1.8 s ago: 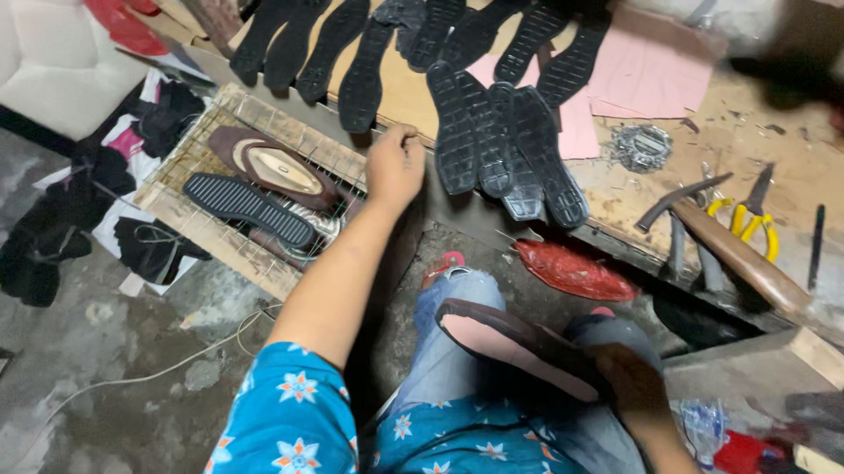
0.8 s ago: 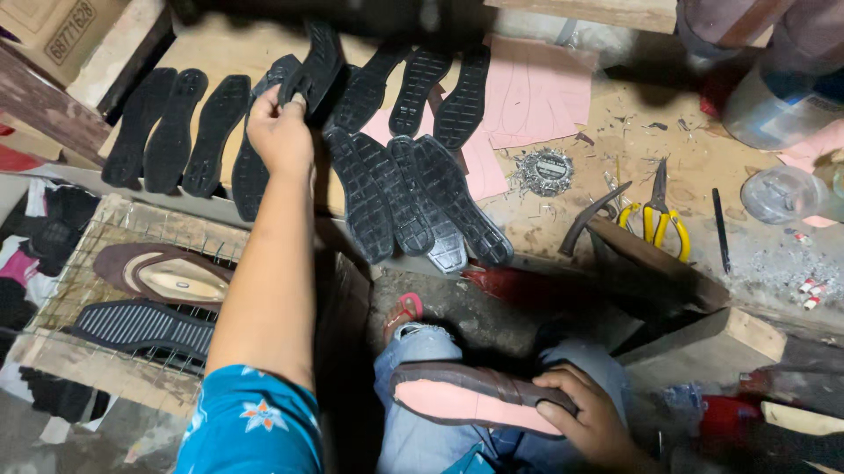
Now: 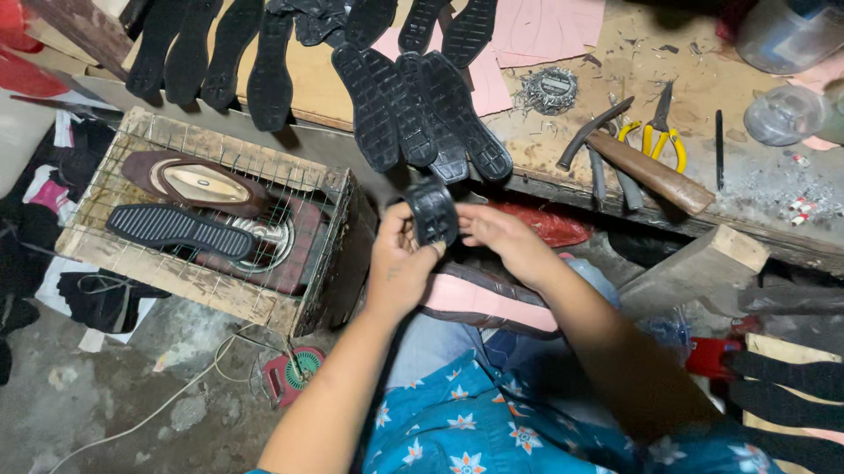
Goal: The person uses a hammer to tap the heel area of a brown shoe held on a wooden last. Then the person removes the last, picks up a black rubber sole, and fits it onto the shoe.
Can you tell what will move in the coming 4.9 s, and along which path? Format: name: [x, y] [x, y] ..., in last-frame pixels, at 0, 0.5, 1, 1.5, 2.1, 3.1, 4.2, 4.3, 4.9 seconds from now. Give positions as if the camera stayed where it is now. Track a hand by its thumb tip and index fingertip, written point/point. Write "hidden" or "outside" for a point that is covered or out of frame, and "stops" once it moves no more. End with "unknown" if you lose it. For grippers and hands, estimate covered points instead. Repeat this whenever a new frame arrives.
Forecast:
black ribbed rubber sole: [431, 213] [401, 205] [410, 216] [396, 219] [359, 211] outside [354, 13] stops
left hand: [440, 248]/[431, 208] [443, 262]/[427, 214] [373, 234]/[400, 212] [346, 242]/[371, 218] [381, 238]/[363, 196] outside [265, 76]/[246, 72] [267, 93]/[225, 93] [387, 199]/[382, 190]
right hand: [472, 228]/[452, 212] [464, 230]/[447, 202] [470, 251]/[481, 188] [461, 252]/[474, 188] [452, 267]/[450, 243] [460, 304]/[454, 264] [463, 305]/[456, 262] [463, 303]/[455, 260] [482, 186]/[485, 149]

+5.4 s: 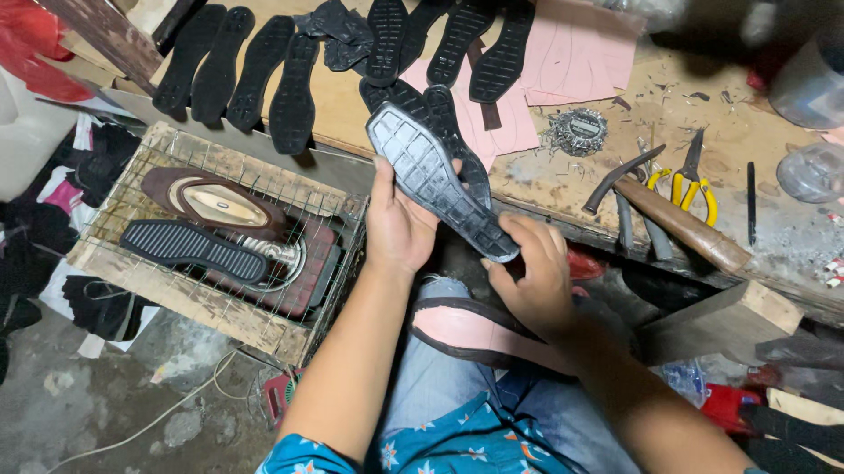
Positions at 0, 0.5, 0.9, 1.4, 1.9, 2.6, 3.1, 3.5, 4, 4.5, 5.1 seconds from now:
black ribbed rubber sole: [195, 250] [195, 250] [195, 250] [195, 250] [195, 250] [195, 250] [195, 250] [177, 251] [172, 273] [423, 389] [422, 384]
black ribbed rubber sole: [442, 182] [453, 154] [479, 149] [470, 147] stops
black ribbed rubber sole: [294, 93] [294, 93] [293, 91] [341, 159] [383, 219] [374, 263] [350, 256] [294, 284] [353, 270] [423, 251] [315, 284]
left hand: [376, 159]/[425, 142] [407, 153]/[423, 138] [284, 120]/[258, 144] [369, 202]/[340, 149] [356, 221]/[354, 176] [340, 272]/[343, 268] [289, 275]/[280, 265] [268, 262]/[249, 249] [161, 293]/[150, 280] [354, 361]/[373, 373] [341, 285]/[332, 259]
right hand: [490, 264]/[502, 221] [484, 245]/[501, 209] [501, 226]/[518, 196] [459, 248]/[453, 214] [451, 265]/[431, 235] [463, 246]/[463, 214] [409, 249]/[402, 230] [356, 247]/[346, 226] [425, 226]/[412, 202] [479, 187]/[465, 169] [410, 268]/[394, 219]

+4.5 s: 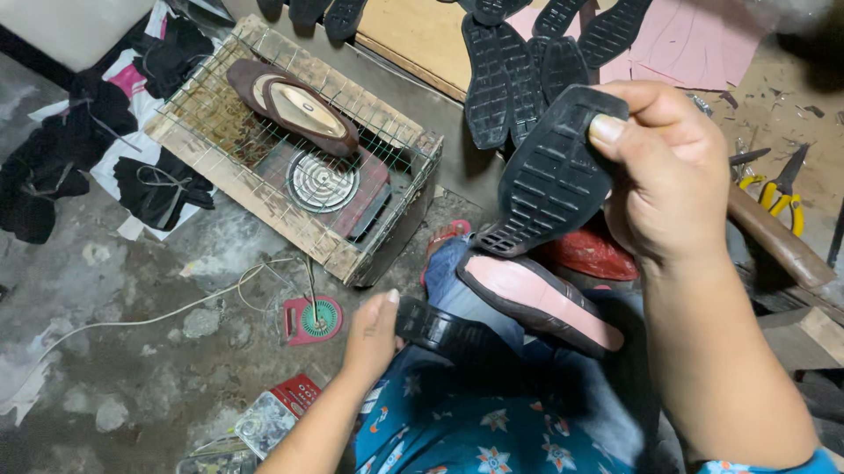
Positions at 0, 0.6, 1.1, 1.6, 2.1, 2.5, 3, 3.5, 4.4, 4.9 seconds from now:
brown shoe with pink underside: [541, 302] [541, 302] [540, 301] [536, 302] [533, 301] [534, 297] [543, 297] [543, 298] [512, 268] [517, 280]
black ribbed rubber sole: [455, 336] [458, 329] [458, 329] [458, 329] [458, 329] [458, 329] [451, 336] [673, 295] [617, 282] [518, 307]
black ribbed rubber sole: [554, 171] [408, 195] [167, 42] [245, 134] [256, 139] [266, 145] stops
left hand: [394, 294]/[407, 310] [418, 209]/[412, 183] [166, 36]/[152, 11] [270, 176]/[273, 140] [316, 188]/[282, 139] [411, 290]/[404, 262] [418, 323]/[434, 313] [471, 251]/[476, 259] [493, 215]/[478, 173] [466, 223]/[498, 183]
right hand: [608, 130]/[598, 108] [490, 209]/[481, 158] [502, 281]/[498, 252] [502, 282]/[498, 252] [502, 282]/[498, 250] [516, 291]/[518, 248] [500, 369]/[482, 320] [741, 362]/[720, 292] [637, 327]/[639, 291] [541, 295]/[532, 279]

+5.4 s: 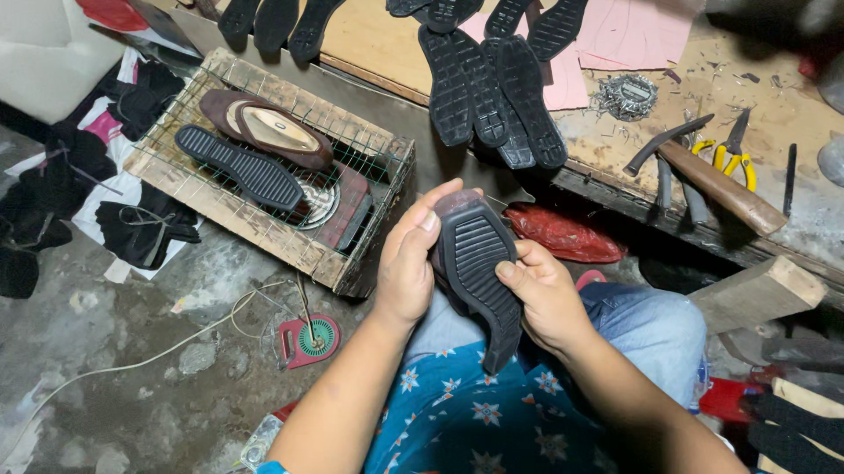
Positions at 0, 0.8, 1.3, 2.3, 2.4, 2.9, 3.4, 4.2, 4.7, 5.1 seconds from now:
brown shoe with pink underside: [464, 254] [465, 253] [466, 251] [452, 268] [450, 268] [441, 261] [431, 242] [430, 251] [470, 280] [469, 279]
black ribbed rubber sole: [484, 276] [484, 277] [481, 275] [458, 289] [455, 289] [448, 262] [430, 224] [418, 238] [471, 309] [471, 297]
left hand: [429, 215]/[460, 186] [429, 217]/[459, 189] [427, 217]/[457, 190] [448, 262]/[434, 215] [446, 261]/[435, 216] [403, 192]/[404, 178] [379, 163]/[388, 162] [400, 229]/[375, 209] [414, 367]/[418, 300] [461, 332]/[427, 270]
right hand: [504, 265]/[495, 253] [506, 264]/[495, 255] [503, 264]/[495, 259] [480, 284]/[473, 279] [479, 286]/[471, 279] [482, 288]/[478, 287] [497, 272]/[491, 265] [497, 299]/[498, 267] [539, 288]/[526, 270] [525, 272]/[515, 254]

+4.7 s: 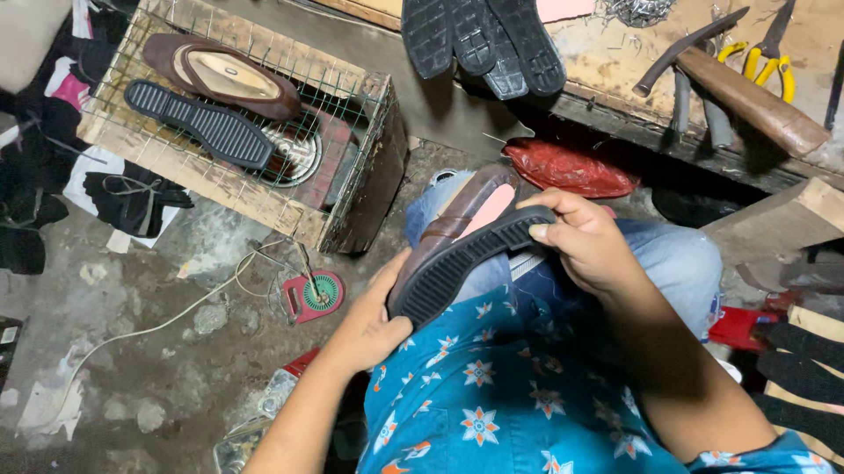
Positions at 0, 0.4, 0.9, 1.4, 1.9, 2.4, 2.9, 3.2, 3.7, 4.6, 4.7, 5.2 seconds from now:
brown shoe with pink underside: [455, 230] [451, 230] [441, 230] [475, 242] [471, 234] [461, 248] [463, 253] [461, 261] [460, 264] [556, 243] stops
black ribbed rubber sole: [464, 259] [464, 246] [454, 245] [474, 293] [462, 283] [465, 278] [469, 281] [468, 285] [463, 292] [555, 252] [558, 253] [559, 258]
left hand: [407, 323]/[408, 253] [454, 285]/[415, 221] [449, 263]/[418, 219] [447, 289]/[448, 245] [461, 129]/[507, 145] [450, 169]/[482, 168] [455, 181]/[483, 177] [455, 194]/[489, 188] [485, 266]/[483, 202] [495, 266]/[487, 217] [497, 266]/[487, 214] [490, 254]/[491, 215]
right hand: [536, 232]/[522, 213] [521, 216]/[509, 197] [504, 206]/[492, 187] [517, 290]/[505, 264] [490, 254]/[479, 221] [504, 253]/[505, 216] [504, 256]/[505, 221] [502, 258]/[508, 226] [494, 266]/[501, 234] [512, 260]/[497, 217] [509, 265]/[498, 221] [500, 252]/[501, 231]

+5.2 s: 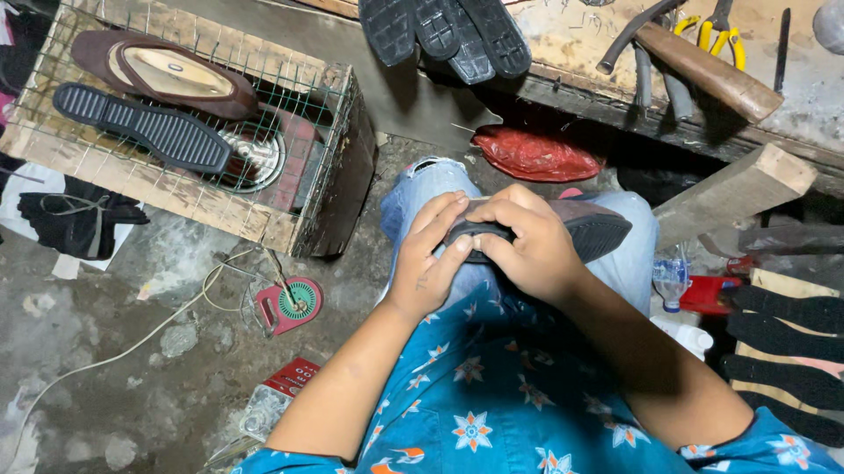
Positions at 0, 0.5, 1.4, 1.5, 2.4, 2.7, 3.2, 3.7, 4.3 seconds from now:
left hand: [467, 242]/[465, 203] [451, 242]/[452, 212] [451, 250]/[452, 216] [452, 247]/[453, 216] [450, 237]/[455, 213] [461, 246]/[459, 217] [464, 237]/[459, 212] [463, 239]/[459, 213] [477, 252]/[463, 222]
right hand: [476, 240]/[476, 218] [476, 258]/[477, 212] [465, 250]/[467, 231] [461, 248]/[466, 229] [479, 253]/[489, 224] [474, 250]/[481, 233] [508, 257]/[515, 222] [504, 242]/[521, 230] [494, 250]/[499, 232]

